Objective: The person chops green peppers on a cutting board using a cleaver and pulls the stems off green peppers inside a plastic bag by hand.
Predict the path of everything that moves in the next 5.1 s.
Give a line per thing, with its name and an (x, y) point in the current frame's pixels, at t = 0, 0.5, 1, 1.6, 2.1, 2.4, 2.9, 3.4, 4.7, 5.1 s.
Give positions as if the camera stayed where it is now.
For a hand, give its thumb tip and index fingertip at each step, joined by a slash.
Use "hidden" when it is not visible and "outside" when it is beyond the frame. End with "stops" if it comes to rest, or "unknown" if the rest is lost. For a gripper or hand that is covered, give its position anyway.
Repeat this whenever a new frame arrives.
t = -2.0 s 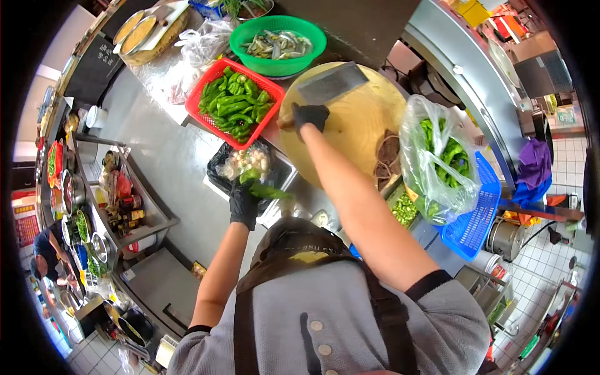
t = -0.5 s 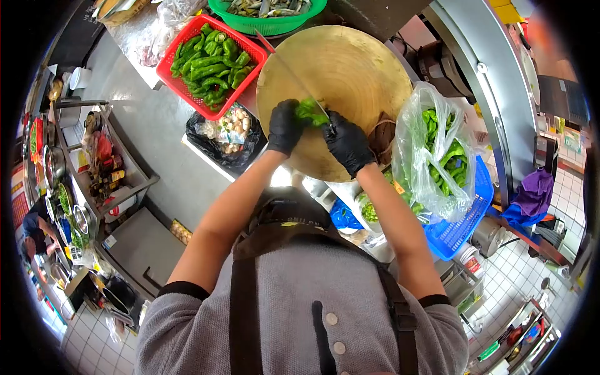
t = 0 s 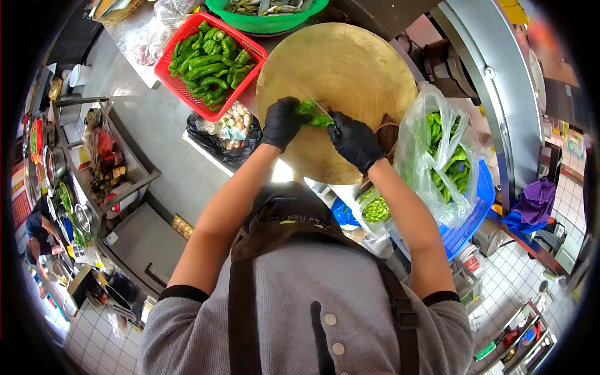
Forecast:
steel cleaver: (302, 90) (306, 81) (304, 91) (359, 90) (326, 160) (325, 159) (325, 166) (331, 186) (363, 185) (366, 203)
long green pepper: (313, 114) (315, 114) (313, 117) (317, 124) (310, 127) (313, 132) (317, 128) (283, 112) (305, 132) (331, 120)
left hand: (309, 119)/(299, 105) (306, 117)/(298, 103) (304, 121)/(298, 105) (306, 132)/(295, 98) (302, 137)/(304, 115) (300, 140)/(305, 124) (304, 141)/(311, 116) (291, 122)/(282, 103) (310, 145)/(308, 123) (314, 162)/(324, 152)
right hand: (331, 128)/(334, 120) (339, 119)/(340, 114) (332, 127)/(336, 121) (367, 145)/(373, 140) (326, 215)/(332, 212) (321, 207)/(327, 206) (319, 213)/(325, 209) (316, 239)/(331, 222) (334, 241)/(352, 227) (341, 252)/(358, 239)

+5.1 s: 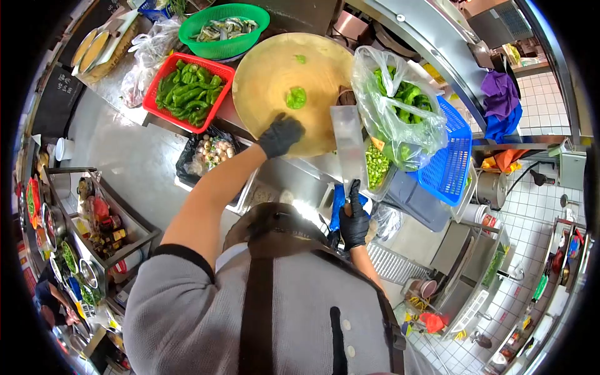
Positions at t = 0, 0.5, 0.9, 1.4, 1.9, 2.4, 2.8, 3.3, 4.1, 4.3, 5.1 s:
steel cleaver: (350, 150) (330, 138) (319, 132) (338, 109) (300, 78) (314, 88) (369, 63) (421, 67) stops
long green pepper: (296, 97) (285, 109) (241, 121) hidden hidden hidden hidden hidden hidden hidden hidden
left hand: (295, 138)/(300, 126) (288, 118)/(288, 97) (248, 127)/(242, 116) (301, 131)/(308, 111) (223, 91)/(220, 70) (287, 58)/(292, 53) (346, 52)/(356, 45) (390, 78)/(391, 63) (403, 90)/(407, 85) (405, 98)/(410, 92) (398, 101)/(415, 95)
right hand: (348, 208)/(357, 184) (332, 199)/(341, 173) (325, 191)/(332, 165) (343, 181)/(352, 152) (318, 141)/(326, 111) (315, 166)/(328, 138) (341, 121)/(350, 101) (407, 100)/(413, 97) (424, 121)/(423, 115) (435, 120)/(438, 104) (419, 86)/(420, 81)

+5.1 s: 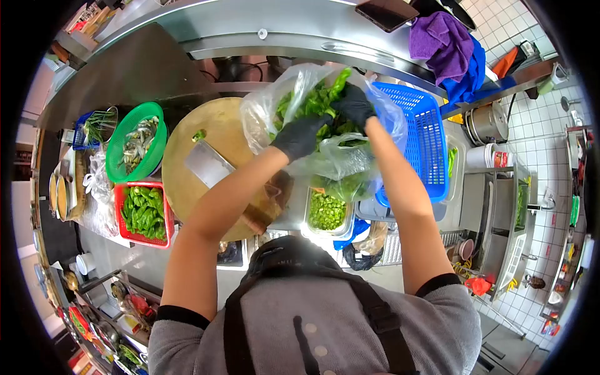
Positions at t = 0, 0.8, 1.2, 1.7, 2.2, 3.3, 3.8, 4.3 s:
steel cleaver: (215, 168) (211, 194) (203, 194) (192, 213) (194, 201) (222, 193) (188, 206) (215, 179)
long green pepper: hidden (192, 205) (198, 208) (206, 204) (202, 209) (205, 213) (200, 229) (202, 222)
left hand: (310, 140)/(327, 120) (198, 229)/(177, 214) (201, 218)/(182, 207) (203, 215)/(195, 204) (200, 222)/(193, 207) (202, 225)/(200, 213) (200, 244)/(198, 231) (199, 232)/(199, 226)
right hand: (330, 101)/(330, 92) (238, 216)/(239, 203) (228, 231)/(227, 215) (220, 239)/(226, 234) (223, 229)/(226, 222) (244, 227)/(244, 209) (205, 236)/(199, 225) (246, 200)/(241, 188)

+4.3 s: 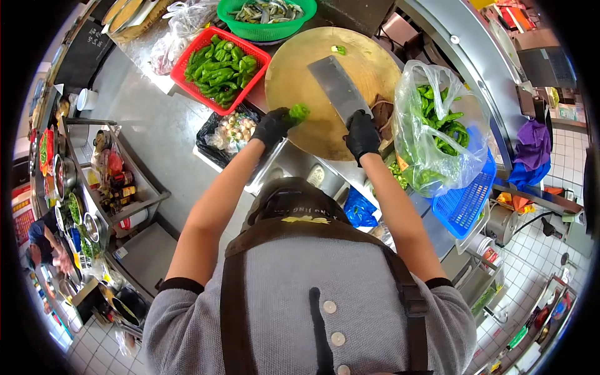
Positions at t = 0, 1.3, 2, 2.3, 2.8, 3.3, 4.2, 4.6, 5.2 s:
steel cleaver: (339, 91) (306, 108) (370, 116) (376, 134) (371, 136) (364, 141) (313, 123) (311, 118) (333, 124)
long green pepper: (297, 114) (284, 125) (311, 72) (301, 76) (301, 76) (301, 76) (306, 108) (299, 108) (309, 112)
left hand: (299, 119)/(295, 115) (292, 122)/(293, 119) (324, 88)/(324, 68) (334, 99)/(340, 86) (356, 66)/(352, 50) (278, 142)/(287, 133) (293, 118)/(291, 114) (288, 120)/(286, 113) (228, 153)/(234, 152)
right hand: (353, 127)/(357, 115) (337, 150)/(336, 141) (368, 154)/(371, 154) (373, 171)/(374, 170) (371, 175)/(374, 179) (364, 178)/(364, 176) (320, 171)/(326, 158) (319, 163)/(320, 162) (334, 178)/(346, 153)

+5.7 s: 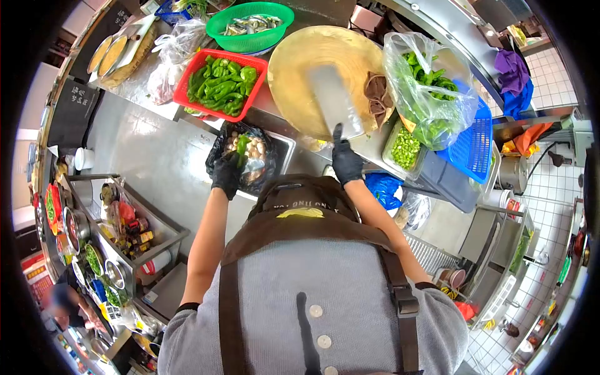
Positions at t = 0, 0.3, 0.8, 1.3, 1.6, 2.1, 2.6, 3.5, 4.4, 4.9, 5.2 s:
steel cleaver: (335, 103) (374, 101) (378, 115) (362, 111) (332, 113) (365, 108) (346, 88) (348, 83) stops
long green pepper: (321, 88) (321, 88) (250, 69) (250, 72) (250, 72) hidden hidden hidden hidden hidden hidden
green pepper tip piece: (242, 146) (305, 113) (272, 74) (326, 93) (322, 94) (316, 94) hidden hidden hidden hidden hidden
left hand: (242, 155)/(239, 137) (300, 122)/(298, 114) (262, 80)/(261, 74) (319, 100)/(317, 84) (262, 105)/(255, 95) (304, 98)/(316, 93) (393, 48)/(402, 39) (440, 70)/(439, 63) (446, 70)/(447, 62) (404, 81)/(420, 66) (416, 50)/(436, 34)
right hand: (337, 150)/(341, 126) (363, 153)/(378, 128) (369, 167)/(380, 144) (364, 167)/(373, 142) (343, 161)/(344, 132) (368, 169)/(380, 138) (384, 102)/(385, 96) (464, 71)/(464, 66) (455, 118)/(453, 119) (449, 112)/(440, 110) (433, 75)/(429, 71)

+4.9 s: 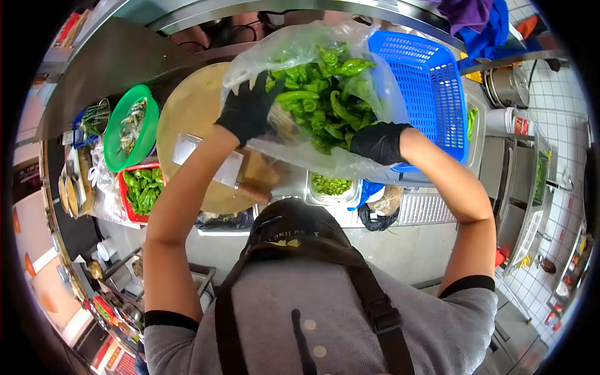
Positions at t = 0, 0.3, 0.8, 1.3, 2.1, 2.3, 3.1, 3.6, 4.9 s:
clear plastic bag of green peppers: (314, 98) (310, 94) (303, 92) (307, 87) (300, 93) (303, 96) (295, 99) (308, 92) (308, 84)
left hand: (267, 125)/(281, 83) (254, 72)/(259, 27) (229, 84)/(247, 51) (247, 63)/(269, 37) (232, 80)/(252, 63) (238, 81)/(251, 62) (268, 139)/(268, 126) (264, 90)/(272, 79) (267, 28)/(265, 12)
right hand: (353, 132)/(342, 129) (310, 79)/(303, 74) (337, 107)/(323, 98) (282, 75)/(272, 68) (279, 81)/(279, 71) (279, 89)/(285, 74) (316, 96)/(304, 84) (280, 57)/(278, 48) (323, 62)/(317, 57)

